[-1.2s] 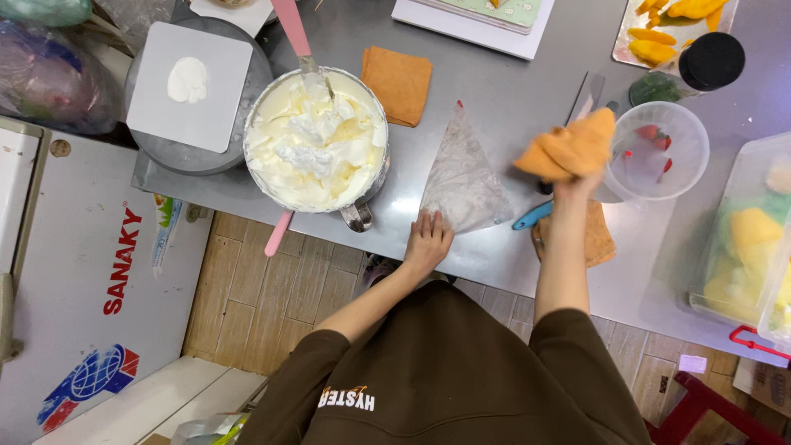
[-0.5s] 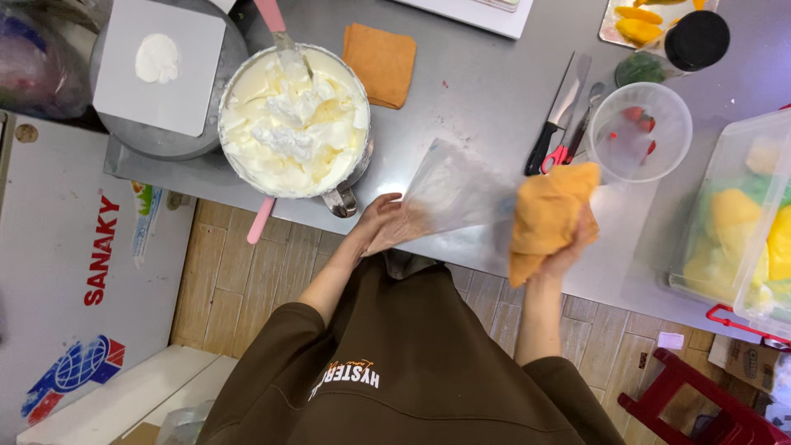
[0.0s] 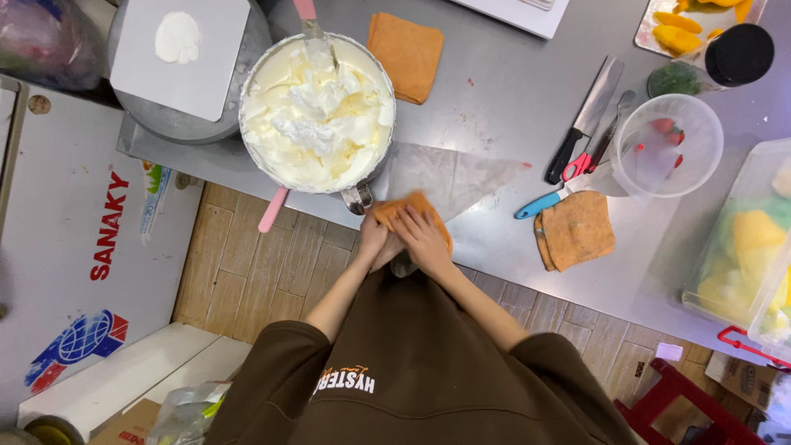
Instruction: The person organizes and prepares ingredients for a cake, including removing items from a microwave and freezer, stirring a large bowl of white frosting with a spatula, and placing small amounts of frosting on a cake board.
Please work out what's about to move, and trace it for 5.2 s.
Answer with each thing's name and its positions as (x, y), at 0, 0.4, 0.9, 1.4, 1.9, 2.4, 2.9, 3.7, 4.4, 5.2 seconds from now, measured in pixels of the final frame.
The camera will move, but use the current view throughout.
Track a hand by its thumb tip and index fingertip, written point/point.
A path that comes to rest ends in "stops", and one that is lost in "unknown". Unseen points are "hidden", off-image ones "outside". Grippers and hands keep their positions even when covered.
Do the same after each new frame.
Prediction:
translucent plastic piping bag: (439, 182) (422, 181) (437, 164) (413, 193) (392, 201) (345, 169) (441, 165) (487, 142) (509, 136) (557, 172)
crumpled orange cloth: (414, 216) (458, 147) (413, 195) (450, 141) (471, 195) (480, 52) (482, 125) (485, 236) (482, 160) (482, 160)
left hand: (387, 210)/(388, 201) (389, 211)/(387, 211) (395, 207)/(394, 206) (398, 209)/(390, 209) (350, 235)/(347, 230) (298, 232)/(296, 227) (378, 206)/(380, 200) (433, 182)/(455, 171) (491, 136)/(518, 112) (553, 216)/(557, 151)
right hand: (410, 235)/(399, 215) (465, 169)/(454, 153) (415, 205)/(405, 186) (408, 131)/(400, 119) (457, 223)/(453, 204) (460, 85)/(465, 62) (499, 153)/(507, 133) (462, 244)/(466, 223) (493, 254)/(483, 239) (611, 203)/(577, 174)

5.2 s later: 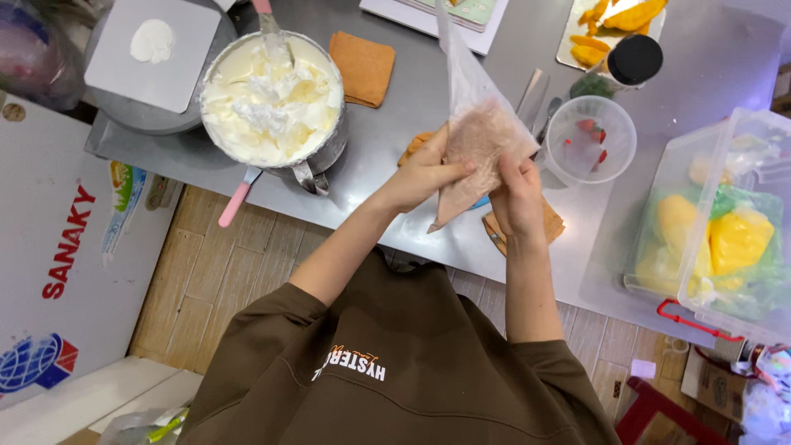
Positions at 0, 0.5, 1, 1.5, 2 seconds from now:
translucent plastic piping bag: (476, 130) (596, 139) (591, 160) (387, 201) (224, 313)
left hand: (474, 165)/(475, 112) (507, 199)/(513, 188) (481, 237)/(498, 206) (384, 243)/(377, 232) (176, 312)/(184, 317)
right hand: (522, 153)/(495, 135) (625, 186)/(608, 152) (613, 189)/(609, 162) (453, 238)/(466, 223) (250, 278)/(241, 286)

